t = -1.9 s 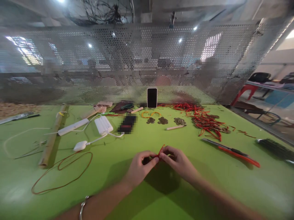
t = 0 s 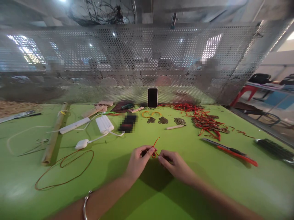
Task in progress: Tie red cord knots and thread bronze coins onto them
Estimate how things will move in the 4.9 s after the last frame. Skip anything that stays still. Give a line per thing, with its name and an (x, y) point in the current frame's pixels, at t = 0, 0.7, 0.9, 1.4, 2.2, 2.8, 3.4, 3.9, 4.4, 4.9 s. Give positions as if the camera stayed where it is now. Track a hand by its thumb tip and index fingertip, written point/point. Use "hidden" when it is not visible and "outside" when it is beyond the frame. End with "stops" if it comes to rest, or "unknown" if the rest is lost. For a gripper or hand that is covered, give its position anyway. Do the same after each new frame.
red cord with bronze coin charm: (153, 153) (157, 156) (158, 156) (157, 155) (157, 156) (159, 156) (160, 155) (159, 155) (158, 155) (157, 153)
left hand: (154, 149)/(157, 150) (159, 156)/(160, 159) (159, 155)/(160, 161) (159, 154)/(160, 158) (159, 155)/(161, 157) (159, 156)/(161, 157) (162, 157)/(163, 162) (160, 156)/(162, 158) (160, 155)/(162, 158) (158, 153)/(160, 157)
right hand: (159, 157)/(163, 165) (160, 152)/(159, 152) (160, 151)/(160, 154) (161, 151)/(160, 153) (160, 151)/(159, 153) (162, 149)/(161, 150) (164, 146)/(163, 148) (162, 150)/(161, 152) (161, 150)/(159, 151) (160, 154)/(159, 156)

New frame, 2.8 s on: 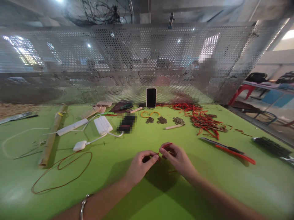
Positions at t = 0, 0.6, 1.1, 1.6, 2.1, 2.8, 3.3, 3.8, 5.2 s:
left hand: (158, 156)/(160, 157) (160, 157)/(162, 162) (159, 156)/(161, 158) (158, 155)/(161, 159) (157, 153)/(159, 157) (158, 154)/(157, 155) (160, 156)/(159, 158) (160, 156)/(158, 158) (157, 151)/(156, 153)
right hand: (161, 149)/(160, 151) (163, 146)/(162, 148) (160, 150)/(160, 152) (160, 150)/(158, 151) (159, 154)/(158, 156) (160, 154)/(159, 154) (160, 152)/(158, 150) (160, 150)/(159, 153) (166, 145)/(169, 151)

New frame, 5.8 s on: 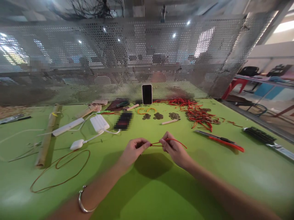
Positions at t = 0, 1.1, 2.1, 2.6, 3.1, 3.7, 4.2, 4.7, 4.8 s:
red cord with bronze coin charm: (152, 145) (147, 143) (147, 150) (150, 149) (147, 145) (147, 148) (147, 150) (147, 151) (147, 152)
left hand: (151, 143)/(150, 146) (148, 141)/(146, 143) (153, 150)/(155, 154) (153, 149)/(153, 149) (153, 151)/(153, 145) (153, 152)/(151, 150) (153, 153)/(152, 153) (154, 155)/(151, 155) (155, 157)/(153, 156)
right hand: (161, 140)/(163, 146) (153, 152)/(153, 155) (152, 151)/(147, 142) (158, 150)/(156, 156) (158, 146)/(158, 147) (157, 150)/(157, 150) (157, 153)/(157, 153) (157, 153)/(158, 155) (157, 155)/(157, 157)

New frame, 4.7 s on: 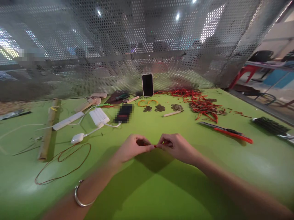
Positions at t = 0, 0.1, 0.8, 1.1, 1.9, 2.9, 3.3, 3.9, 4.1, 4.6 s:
red cord with bronze coin charm: (148, 144) (148, 145) (148, 146) (148, 146) (149, 145) (161, 147) (158, 149) (157, 155) (174, 138) (152, 150)
left hand: (155, 148)/(152, 148) (156, 150)/(154, 149) (157, 150)/(155, 151) (157, 149)/(155, 152) (155, 145)/(154, 148) (157, 151)/(161, 138) (152, 152)/(156, 137) (164, 141)/(161, 129) (187, 129)/(185, 130) (185, 128)/(185, 133)
right hand: (158, 146)/(160, 148) (158, 148)/(158, 150) (158, 147)/(159, 149) (159, 145)/(158, 148) (169, 138)/(171, 140) (190, 132)/(190, 135) (189, 132)/(188, 134) (186, 135)/(185, 137) (189, 131)/(187, 133) (198, 123)/(197, 115)

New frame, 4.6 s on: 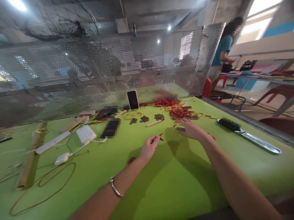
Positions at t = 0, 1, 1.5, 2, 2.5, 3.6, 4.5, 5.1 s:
red cord with bronze coin charm: (134, 160) (132, 162) (132, 162) (153, 140) (135, 162) (132, 164) (134, 164) (135, 163)
red and black utility knife: (200, 133) (174, 150) (175, 150) (176, 151) (174, 154) (173, 161) (177, 158) (175, 151)
left hand: (160, 136)/(163, 140) (157, 134)/(161, 138) (155, 134)/(157, 143) (156, 136)/(158, 135) (157, 145)/(159, 147) (156, 157)/(159, 158) (156, 156)/(161, 156) (155, 144)/(154, 144)
right hand: (175, 130)/(175, 123) (159, 134)/(154, 133) (159, 133)/(154, 134) (160, 138)/(154, 126) (158, 146)/(150, 135) (161, 156)/(148, 141) (164, 157)/(149, 143) (157, 145)/(157, 142)

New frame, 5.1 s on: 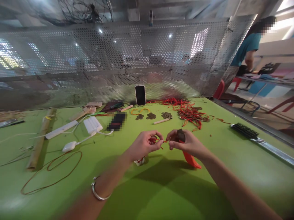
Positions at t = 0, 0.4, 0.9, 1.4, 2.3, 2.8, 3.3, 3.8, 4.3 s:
red cord with bronze coin charm: (142, 159) (143, 159) (143, 158) (149, 137) (149, 141) stops
red and black utility knife: (186, 153) (196, 146) (183, 149) (173, 159) (172, 157) (171, 155) stops
left hand: (165, 143)/(163, 143) (163, 137)/(164, 138) (156, 130)/(157, 128) (156, 134)/(155, 130) (156, 137)/(153, 136) (157, 139)/(154, 138) (157, 140)/(155, 139) (158, 142)/(155, 140) (158, 138)/(157, 135)
right hand: (167, 144)/(166, 141) (174, 128)/(176, 132) (169, 131)/(170, 124) (161, 136)/(156, 140) (162, 138)/(157, 137) (165, 137)/(166, 135) (166, 137)/(165, 134) (165, 138)/(164, 138) (166, 138)/(165, 141)

